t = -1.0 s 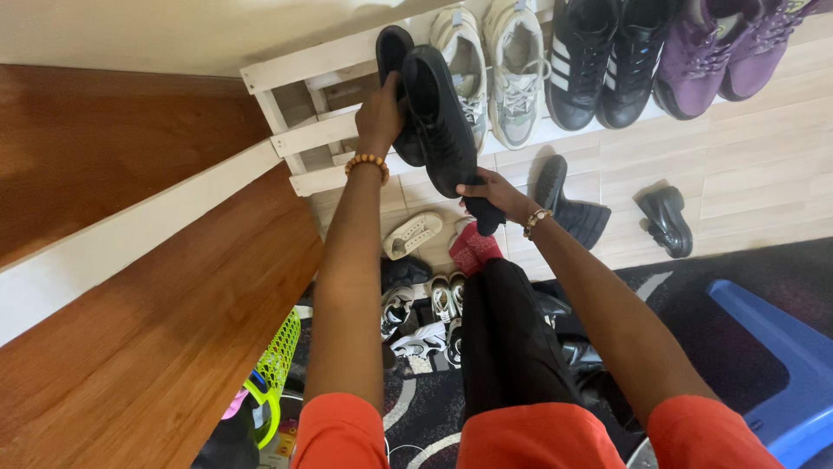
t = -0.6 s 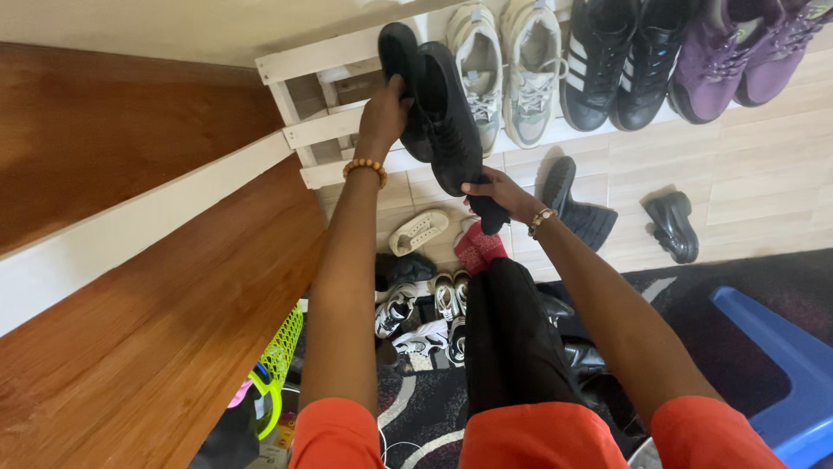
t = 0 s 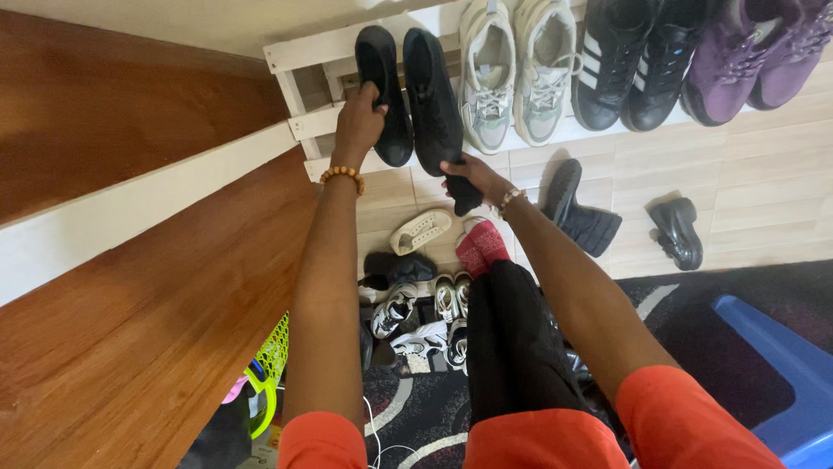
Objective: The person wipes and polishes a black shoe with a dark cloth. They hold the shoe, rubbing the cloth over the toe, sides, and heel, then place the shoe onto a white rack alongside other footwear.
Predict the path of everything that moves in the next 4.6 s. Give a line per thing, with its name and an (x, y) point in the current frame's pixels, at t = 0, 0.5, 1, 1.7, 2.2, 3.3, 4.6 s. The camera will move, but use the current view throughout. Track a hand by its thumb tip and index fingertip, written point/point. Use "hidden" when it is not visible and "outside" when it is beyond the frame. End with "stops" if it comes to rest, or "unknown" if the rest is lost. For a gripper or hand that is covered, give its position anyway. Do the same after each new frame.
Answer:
dark cloth: (463, 193) (453, 187) (457, 188) (479, 192) (521, 168) hidden hidden
left hand: (385, 105)/(376, 96) (390, 94)/(379, 85) (389, 98)/(380, 88) (421, 100)/(402, 77) (503, 132)/(469, 86) (433, 108)/(425, 86) (395, 128)/(354, 111)
right hand: (441, 165)/(441, 164) (437, 157)/(437, 155) (435, 161)/(435, 156) (469, 152)/(468, 158) (523, 128)/(542, 135) (450, 136)/(445, 98) (420, 141)/(401, 101)

